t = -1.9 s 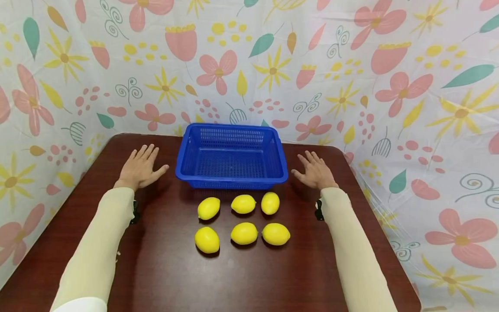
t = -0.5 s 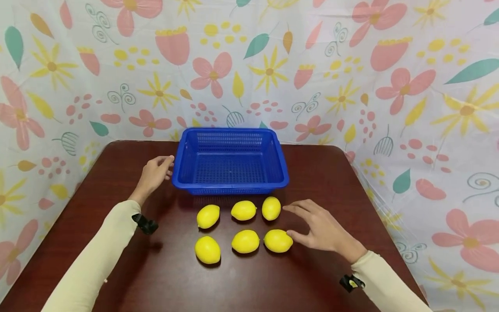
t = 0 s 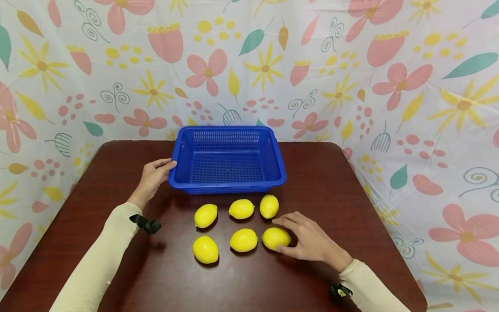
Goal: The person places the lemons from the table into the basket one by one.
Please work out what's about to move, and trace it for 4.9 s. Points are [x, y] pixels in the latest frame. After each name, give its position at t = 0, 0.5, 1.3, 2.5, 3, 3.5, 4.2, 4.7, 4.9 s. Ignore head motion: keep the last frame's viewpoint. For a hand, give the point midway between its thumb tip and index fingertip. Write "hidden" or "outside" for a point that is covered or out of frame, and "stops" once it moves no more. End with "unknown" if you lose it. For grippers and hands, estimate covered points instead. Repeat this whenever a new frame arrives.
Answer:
yellow lemon: [276, 238] [276, 237] [279, 207] [252, 144] [244, 145] [244, 151] stops
right hand: [282, 235] [280, 238] [284, 208] [258, 145] [251, 145] [251, 150] [250, 154] [255, 139] [263, 143]

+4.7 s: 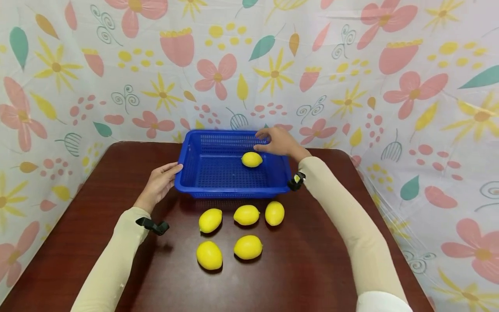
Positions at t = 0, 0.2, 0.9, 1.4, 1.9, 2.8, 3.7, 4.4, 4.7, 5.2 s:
yellow lemon: [274, 213] [274, 213] [274, 213] [274, 213] [275, 212] [277, 211] [272, 175] [253, 156] [246, 153] [238, 154]
right hand: [263, 144] [271, 148] [289, 193] [286, 210] [281, 210] [283, 209] [278, 174] [257, 156] [249, 152] [242, 154]

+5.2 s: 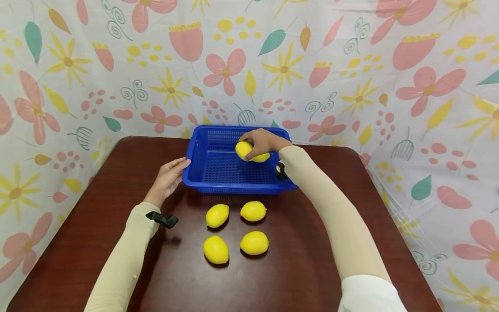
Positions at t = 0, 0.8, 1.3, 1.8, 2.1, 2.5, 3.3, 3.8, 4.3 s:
right hand: [249, 150] [244, 155] [244, 154] [258, 146] [269, 164] [272, 185] [265, 236] [262, 243] [261, 245]

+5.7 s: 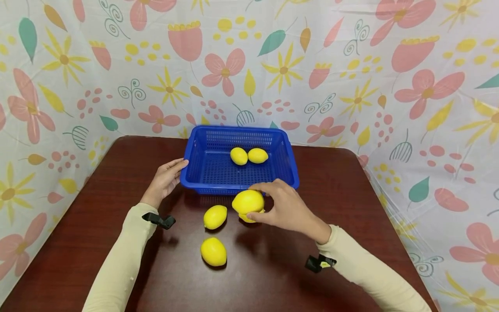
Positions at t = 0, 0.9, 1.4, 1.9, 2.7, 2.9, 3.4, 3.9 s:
yellow lemon: [248, 202] [238, 149] [227, 144] [225, 143] [220, 153] stops
right hand: [256, 204] [245, 150] [234, 145] [232, 143] [226, 153] [226, 155] [229, 149] [242, 144]

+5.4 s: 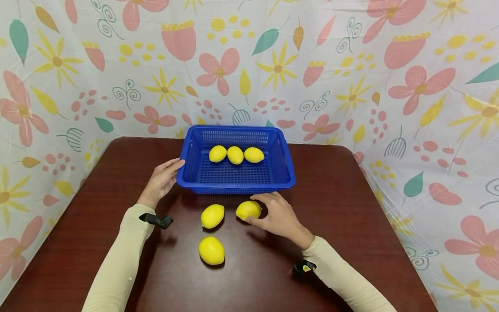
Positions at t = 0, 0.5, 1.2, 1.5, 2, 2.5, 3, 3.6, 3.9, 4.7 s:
yellow lemon: [249, 211] [249, 210] [249, 210] [251, 211] [258, 209] [269, 181] [267, 168] [260, 159] [258, 158] [255, 166]
right hand: [256, 209] [254, 209] [253, 211] [255, 211] [263, 209] [273, 181] [271, 168] [264, 159] [263, 158] [261, 167]

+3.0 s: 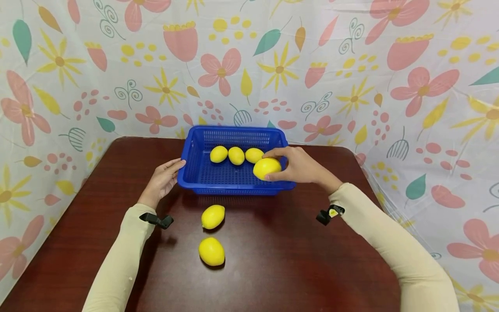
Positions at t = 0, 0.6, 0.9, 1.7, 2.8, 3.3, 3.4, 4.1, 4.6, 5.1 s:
yellow lemon: [267, 169] [260, 160] [259, 159] [256, 167] stops
right hand: [272, 169] [265, 160] [264, 159] [262, 167] [262, 164] [263, 164] [262, 168] [241, 215] [218, 244] [215, 247]

